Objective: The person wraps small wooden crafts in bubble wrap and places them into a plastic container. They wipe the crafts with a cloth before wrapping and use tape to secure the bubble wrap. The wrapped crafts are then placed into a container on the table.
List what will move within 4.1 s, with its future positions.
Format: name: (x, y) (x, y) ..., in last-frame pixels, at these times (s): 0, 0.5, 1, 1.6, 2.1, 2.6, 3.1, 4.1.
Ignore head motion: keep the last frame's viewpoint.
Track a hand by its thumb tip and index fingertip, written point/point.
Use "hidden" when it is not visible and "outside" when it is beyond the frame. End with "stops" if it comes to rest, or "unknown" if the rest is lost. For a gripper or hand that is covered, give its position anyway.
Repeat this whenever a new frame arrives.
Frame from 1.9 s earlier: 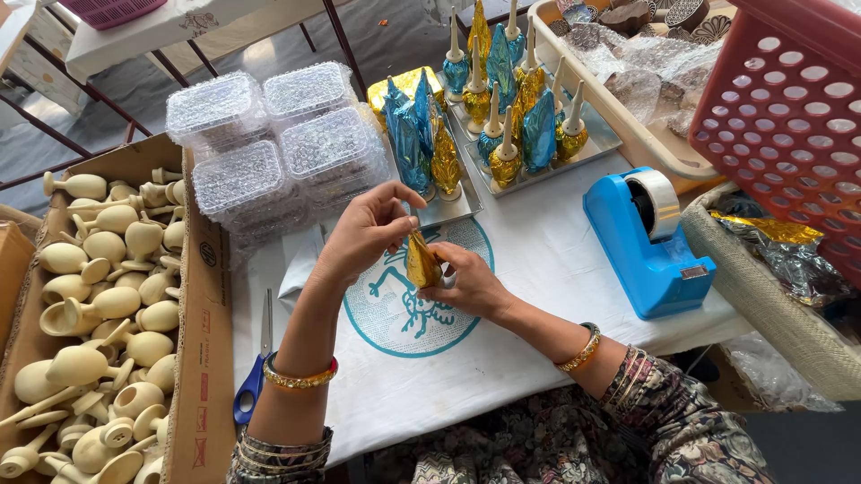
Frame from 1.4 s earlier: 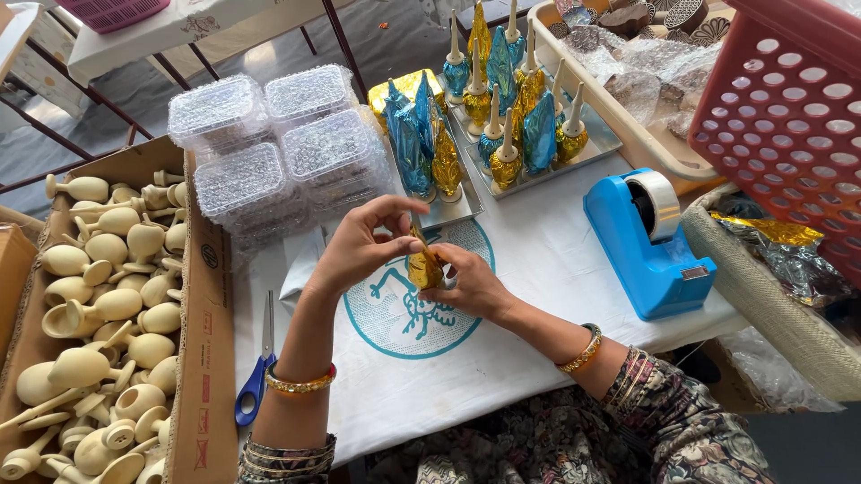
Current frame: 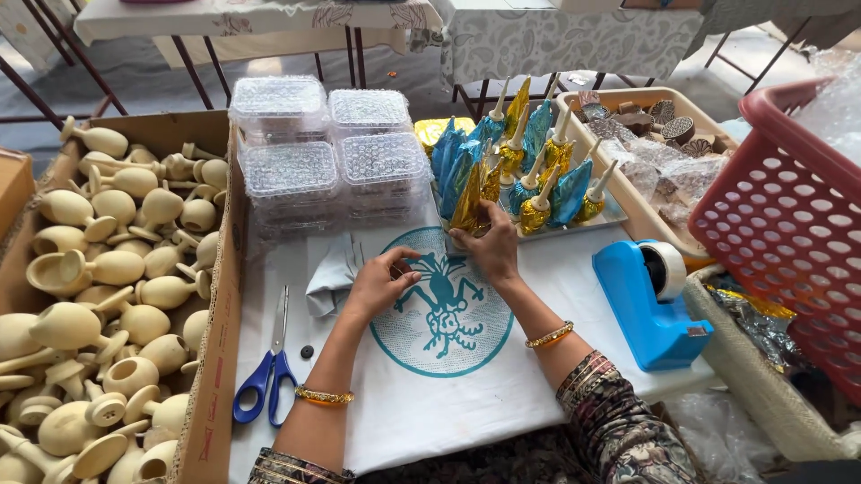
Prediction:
left hand: (422, 277)/(420, 259) (419, 277)/(417, 259) (425, 272)/(431, 244) (449, 256)/(430, 214) (455, 259)/(434, 216) (434, 257)/(418, 213) (432, 264)/(435, 256) (422, 250)/(420, 260)
right hand: (449, 232)/(475, 202) (449, 244)/(482, 202) (474, 251)/(478, 223) (472, 232)/(479, 216) (474, 235)/(481, 214) (493, 228)/(499, 215) (504, 227)/(504, 219) outside

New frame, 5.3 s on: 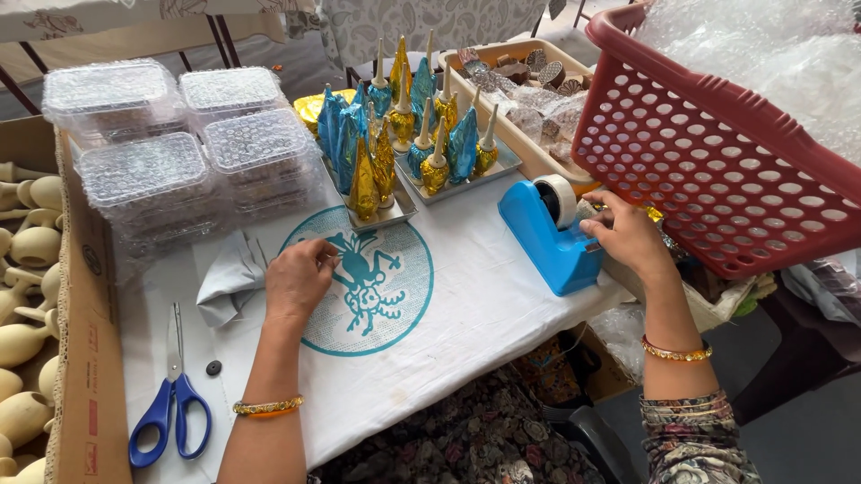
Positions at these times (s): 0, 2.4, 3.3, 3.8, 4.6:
small clear bubble wrap sheet: hidden hidden hidden (694, 70) (474, 198)
left hand: (336, 260)/(334, 256) (349, 260)/(348, 253) (359, 234)/(361, 233) (644, 171)/(659, 72) (395, 207)/(429, 205)

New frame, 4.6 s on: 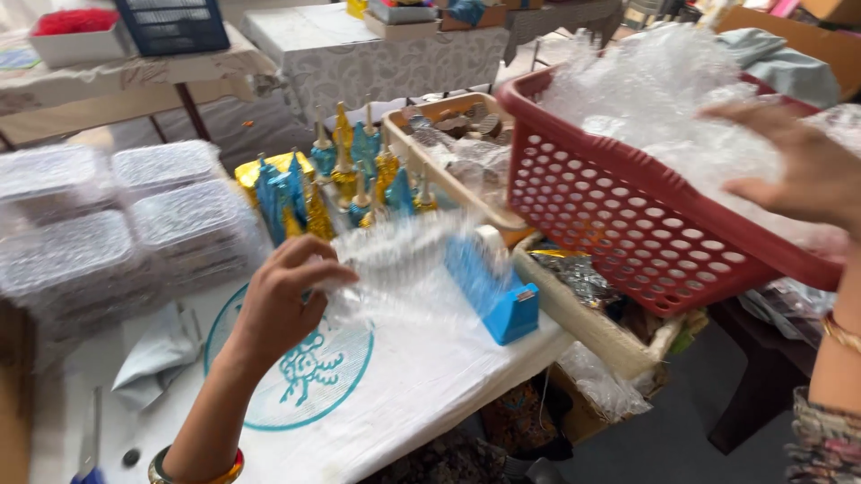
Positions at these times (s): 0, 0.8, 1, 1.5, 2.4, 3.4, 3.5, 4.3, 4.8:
small clear bubble wrap sheet: (401, 269) (312, 364) (282, 356) (277, 360) (281, 342) (272, 325) (275, 324) (262, 332) (262, 329)
left hand: (322, 283)/(353, 280) (264, 370)/(277, 373) (263, 356)/(242, 377) (245, 417)/(246, 335) (218, 371)/(260, 324) (290, 375)/(289, 349) (290, 361)/(290, 350) (302, 351)/(302, 357) (288, 340)/(300, 354)
right hand: (711, 200)/(694, 144) (312, 336)/(311, 339) (307, 365)/(318, 364) (318, 367)/(322, 359) (291, 390)/(288, 388) (305, 348)/(302, 351) (305, 339)/(301, 342) (291, 341)/(285, 329) (293, 345)/(297, 343)

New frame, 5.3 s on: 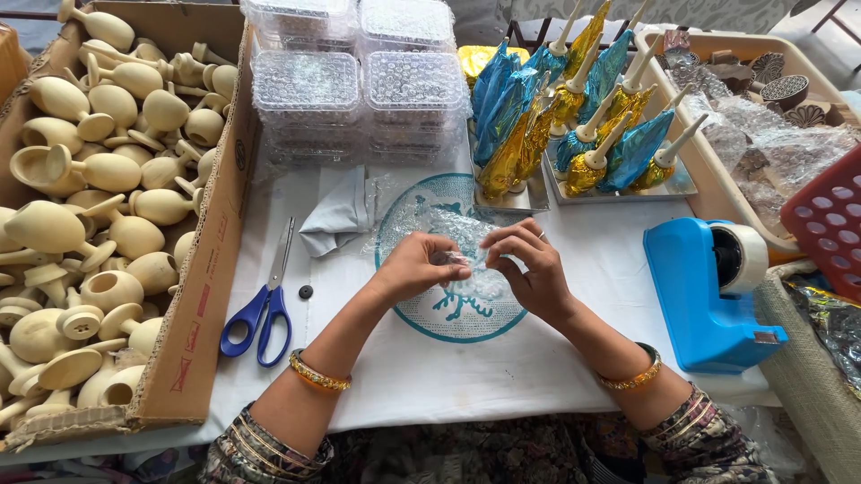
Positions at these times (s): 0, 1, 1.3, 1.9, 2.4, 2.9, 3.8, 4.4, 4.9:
small clear bubble wrap sheet: (447, 239) (472, 243) (482, 245) (463, 243) (467, 246) (479, 253) (499, 287) (491, 287) (484, 261)
left hand: (472, 274)/(462, 272) (468, 271)/(463, 266) (472, 278)/(461, 275) (481, 284)/(473, 281) (482, 294)/(476, 286) (483, 329)/(485, 317) (482, 345)/(511, 294) (475, 356)/(494, 269) (442, 308)/(453, 234)
right hand: (487, 258)/(493, 260) (575, 194)/(575, 188) (565, 219)/(587, 191) (732, 372)/(743, 370) (753, 374)/(814, 378) (527, 270)/(523, 248) (557, 218)/(553, 212) (530, 266)/(528, 226) (556, 251)/(553, 226)

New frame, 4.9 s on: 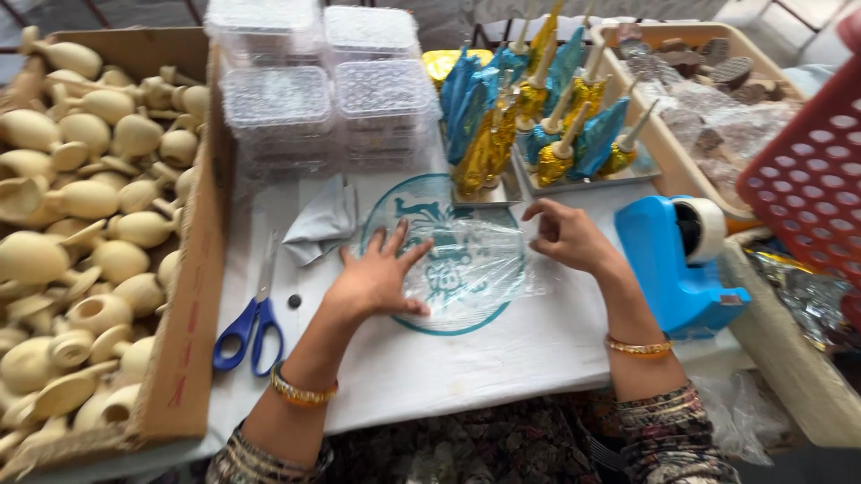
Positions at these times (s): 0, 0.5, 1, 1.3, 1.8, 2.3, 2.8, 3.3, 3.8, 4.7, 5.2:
small clear bubble wrap sheet: (464, 263) (411, 247) (419, 235) (322, 245) (313, 281) (288, 307) (308, 292) stops
crumpled whitish bubble wrap: (706, 124) (706, 124) (706, 124) (706, 124) (706, 124) (706, 124) (706, 124) (706, 124) (716, 152) (717, 148) (725, 144)
left hand: (427, 312)/(431, 240) (319, 239)/(319, 205) (271, 269)/(270, 219) (252, 293)/(224, 233) (255, 248)/(247, 236) (260, 265)/(261, 256) (470, 310)/(484, 266) (513, 297)/(526, 265) (510, 298)/(521, 266) stops
right hand: (530, 246)/(525, 222) (438, 335)/(410, 287) (420, 298)/(405, 276) (359, 311)/(342, 297) (287, 377)/(274, 353) (297, 345)/(317, 319) (485, 192)/(487, 187) (731, 105)/(706, 97) (697, 131)/(694, 131) (668, 137)/(646, 123) (676, 130)/(684, 125)

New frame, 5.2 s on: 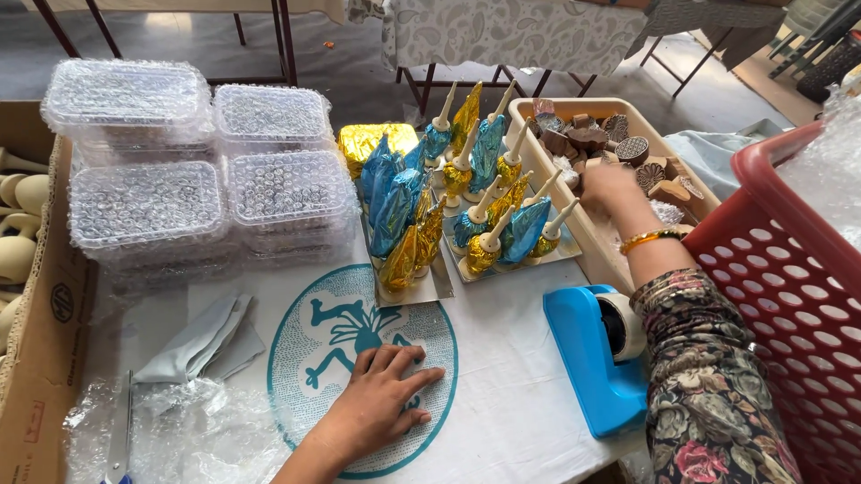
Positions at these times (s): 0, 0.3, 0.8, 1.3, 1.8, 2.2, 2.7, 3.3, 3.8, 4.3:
carved wooden stamp block: hidden hidden hidden hidden hidden hidden (433, 364) (374, 420) (373, 424) (363, 397)
leaf-shaped carved wooden stamp block: hidden hidden hidden hidden hidden hidden (501, 385) (434, 387) stops
left hand: (430, 422)/(444, 375) (430, 418)/(442, 373) (432, 418)/(445, 371) (428, 428)/(441, 380) (424, 426)/(437, 376) (429, 420)/(442, 372) (363, 341)/(374, 322) (389, 461)/(402, 393) (354, 468)/(396, 394) (371, 400)/(351, 366)
right hand: (587, 198)/(594, 192) (585, 185)/(576, 156) (586, 175)/(593, 156) (612, 137)/(601, 133) (586, 197)/(571, 186) (599, 182)/(606, 179) (460, 360)/(450, 336) (413, 371)/(410, 353) (424, 359)/(422, 352) (424, 364)/(421, 359)

